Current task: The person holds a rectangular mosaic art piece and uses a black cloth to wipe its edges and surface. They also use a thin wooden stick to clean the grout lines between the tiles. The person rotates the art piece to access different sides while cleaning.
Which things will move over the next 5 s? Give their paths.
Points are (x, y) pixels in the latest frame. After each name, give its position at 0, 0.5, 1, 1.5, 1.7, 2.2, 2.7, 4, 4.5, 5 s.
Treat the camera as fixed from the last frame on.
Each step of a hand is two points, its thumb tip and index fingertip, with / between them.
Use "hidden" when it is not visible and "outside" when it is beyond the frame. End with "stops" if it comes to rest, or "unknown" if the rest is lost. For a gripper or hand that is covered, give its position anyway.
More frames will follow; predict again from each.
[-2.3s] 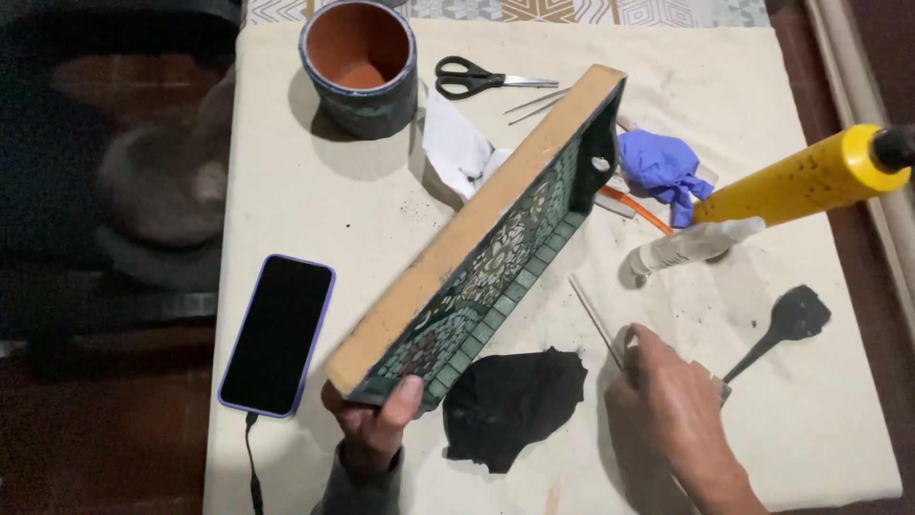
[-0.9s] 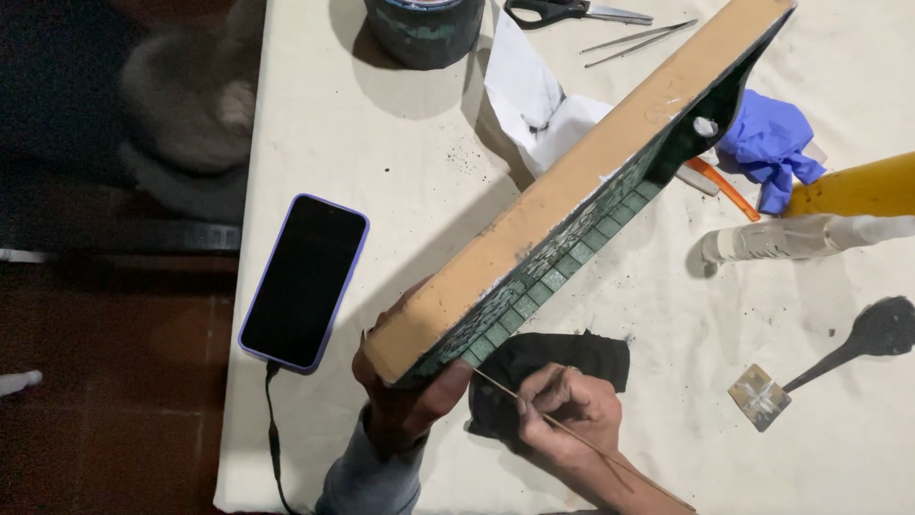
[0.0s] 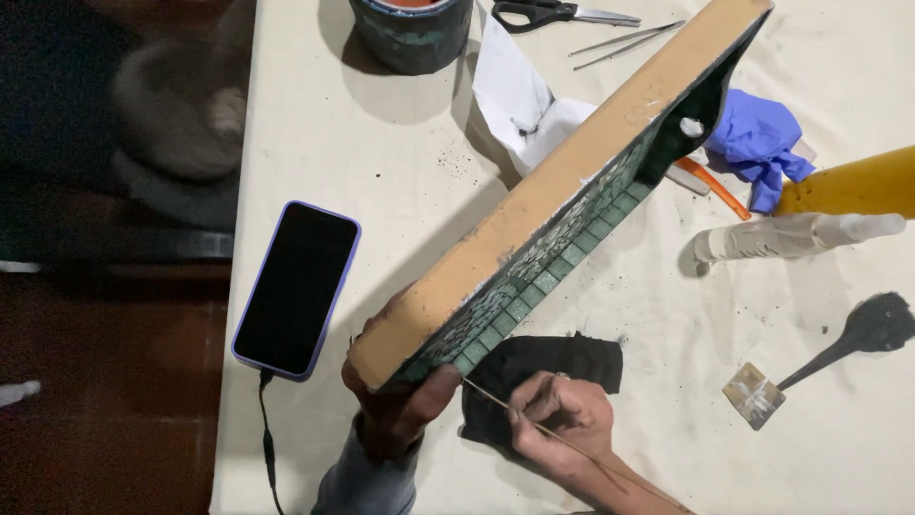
mosaic wooden tray: (558, 212) (557, 210) (555, 212) (558, 210) (557, 208) (560, 210) (557, 210) hidden hidden (483, 234)
thin wooden stick: (572, 446) (570, 443) (577, 437) (569, 432) (579, 426) (577, 425) (572, 427) (709, 360) (716, 311) (632, 368)
left hand: (448, 370)/(416, 302) (445, 377)/(419, 305) (435, 377)/(377, 325) (444, 375)/(423, 299) (461, 344)/(453, 366) (447, 375)/(409, 305) (442, 378)/(398, 320) unknown
right hand: (516, 422)/(543, 431) (516, 418)/(542, 427) (523, 409)/(549, 422) (513, 409)/(539, 421) (523, 404)/(550, 414) (517, 403)/(543, 419) (513, 406)/(538, 420) (685, 322)/(693, 305) (678, 262)/(685, 253) (596, 374)/(595, 350)

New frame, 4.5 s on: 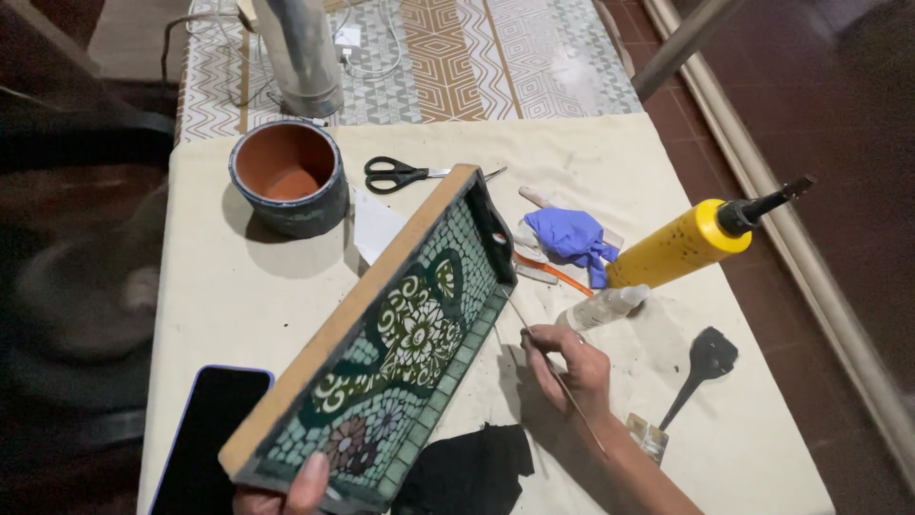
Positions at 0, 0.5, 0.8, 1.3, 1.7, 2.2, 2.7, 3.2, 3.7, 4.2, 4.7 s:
mosaic wooden tray: hidden (357, 365) (371, 375) (389, 384) (444, 336) (361, 340) (351, 302) (382, 313) (383, 306) (375, 307) (366, 310)
thin wooden stick: (558, 378) (505, 441) (469, 458) (377, 501) (395, 420) (505, 477) (473, 483) (467, 470) (467, 469) (468, 478) (469, 478)
right hand: (524, 347)/(524, 340) (481, 456)/(472, 435) outside/(420, 514) outside (362, 477)/(371, 470) (470, 461)/(466, 446) (422, 476)/(439, 477) (417, 458)/(424, 468) (420, 460)/(427, 469) (422, 462)/(436, 469) (422, 466)/(437, 473)

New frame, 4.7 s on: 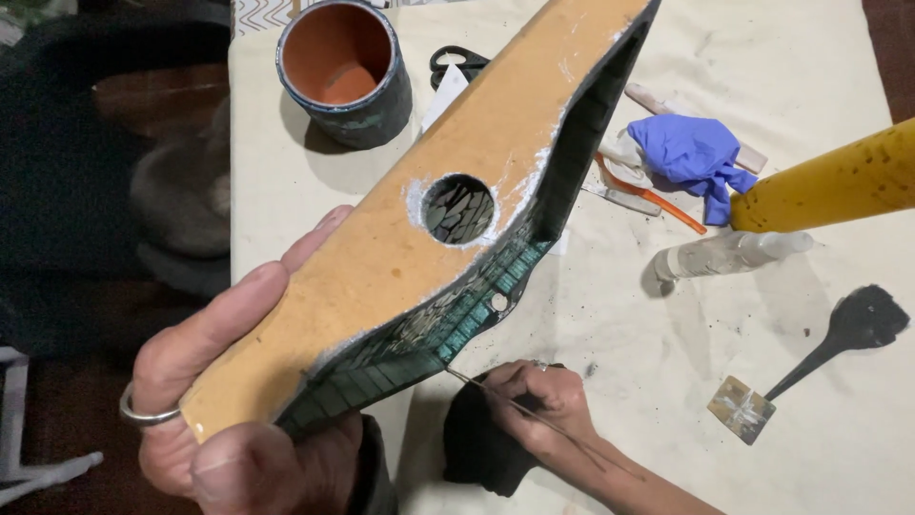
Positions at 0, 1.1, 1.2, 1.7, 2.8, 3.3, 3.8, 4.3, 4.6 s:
mosaic wooden tray: (432, 250) (435, 255) (435, 252) (431, 249) (415, 247) (410, 254) (404, 260) (409, 259) (400, 259)
thin wooden stick: (543, 422) (535, 427) (536, 424) (561, 418) (532, 423) (571, 394) (608, 351) (608, 348) (608, 357)
left hand: (245, 394)/(282, 293) (244, 405)/(266, 297) (246, 402)/(267, 293) (229, 424)/(268, 292) (219, 440)/(280, 260) (205, 454)/(269, 273) (223, 446)/(286, 279) (251, 435)/(304, 268) (226, 435)/(279, 277)
right hand: (493, 401)/(508, 412) (479, 393)/(494, 401) (480, 392)/(493, 400) (500, 399)/(515, 409) (487, 383)/(501, 390) (510, 363)/(520, 367) (545, 318)/(544, 321) (554, 314)/(549, 315) (547, 331)/(555, 339)

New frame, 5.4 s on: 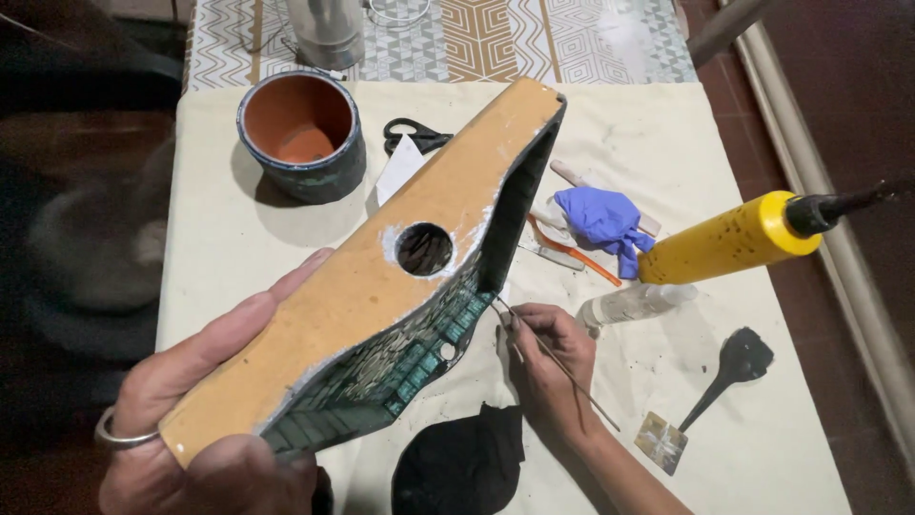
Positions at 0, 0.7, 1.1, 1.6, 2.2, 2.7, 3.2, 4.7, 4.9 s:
mosaic wooden tray: (386, 293) (392, 288) (391, 290) (386, 293) (396, 290) (387, 301) (386, 301) (407, 272) (395, 297)
thin wooden stick: (558, 363) (562, 352) (563, 359) (567, 356) (564, 375) (561, 391) (581, 395) (559, 328) (582, 328)
left hand: (260, 443)/(270, 308) (246, 447)/(273, 306) (235, 456)/(261, 324) (248, 372)/(266, 302) (222, 413)/(252, 314) (200, 454)/(239, 310) (251, 485)/(215, 324) outside/(242, 412) outside/(246, 408)
right hand: (513, 326)/(510, 320) (518, 320)/(518, 318) (515, 327)/(515, 323) (517, 323)/(515, 319) (511, 349)/(514, 347) (518, 367)/(524, 371) (551, 345)/(535, 317) (541, 241)/(501, 243) (560, 287)/(528, 255)

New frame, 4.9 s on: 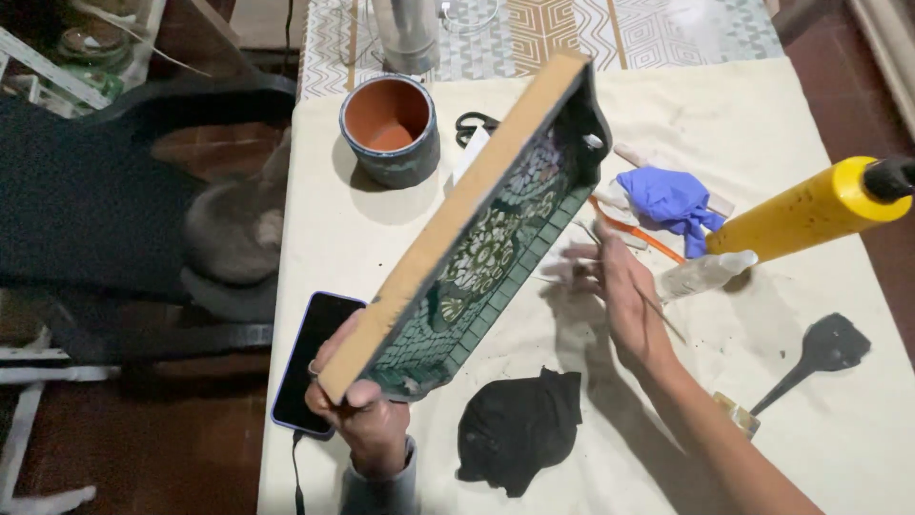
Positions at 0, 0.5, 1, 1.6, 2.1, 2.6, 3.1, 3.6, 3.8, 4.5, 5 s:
mosaic wooden tray: (469, 243) (516, 236) (510, 234) (509, 233) (514, 235) (506, 234) (507, 238) (503, 239) (500, 241) (498, 246) (497, 257)
thin wooden stick: (636, 286) (531, 412) (550, 379) (538, 400) (531, 397) (538, 404) (542, 413) (569, 375) (597, 332) (604, 325) (617, 326)
left hand: (360, 398)/(355, 324) (415, 353)/(404, 288) (410, 354)/(401, 290) (414, 357)/(405, 293) (414, 359)/(412, 292) (414, 362)/(407, 294) (415, 360)/(410, 294) (408, 354)/(400, 292) (404, 355)/(397, 295) (396, 358)/(390, 298) (395, 369)/(390, 308)
right hand: (614, 244)/(587, 223) (476, 391)/(497, 396) (495, 366)/(509, 372) (481, 390)/(500, 395) (481, 388)/(497, 394) (490, 379)/(509, 387) (487, 383)/(512, 392) (510, 351)/(523, 359) (536, 324)/(548, 328) (543, 313)/(557, 315) (560, 309)/(572, 310)

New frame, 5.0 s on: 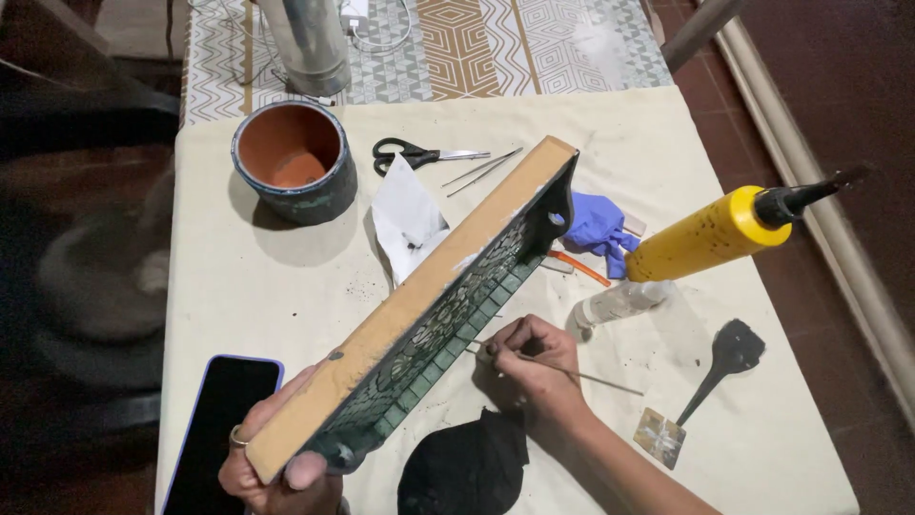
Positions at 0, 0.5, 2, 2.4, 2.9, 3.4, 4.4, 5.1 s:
mosaic wooden tray: (426, 315) (416, 310) (389, 335) (385, 367) (372, 290) (399, 275) (435, 259) (464, 269)
thin wooden stick: (555, 368) (570, 380) (569, 394) (446, 334) (699, 238) (589, 269) (535, 357) (545, 369)
left hand: (312, 472)/(305, 386) (295, 466)/(292, 384) (274, 449)/(269, 368) (267, 471)/(261, 365) outside/(268, 423) (341, 396)/(315, 357) (368, 410)/(314, 375) (380, 437)/(334, 414)
right hand: (496, 353)/(509, 355) (508, 349)/(522, 353) (462, 358)/(440, 278) (366, 392)/(334, 333) (548, 197)/(502, 135) (538, 204)/(531, 155) (486, 346)/(488, 324) (467, 351)/(476, 354)

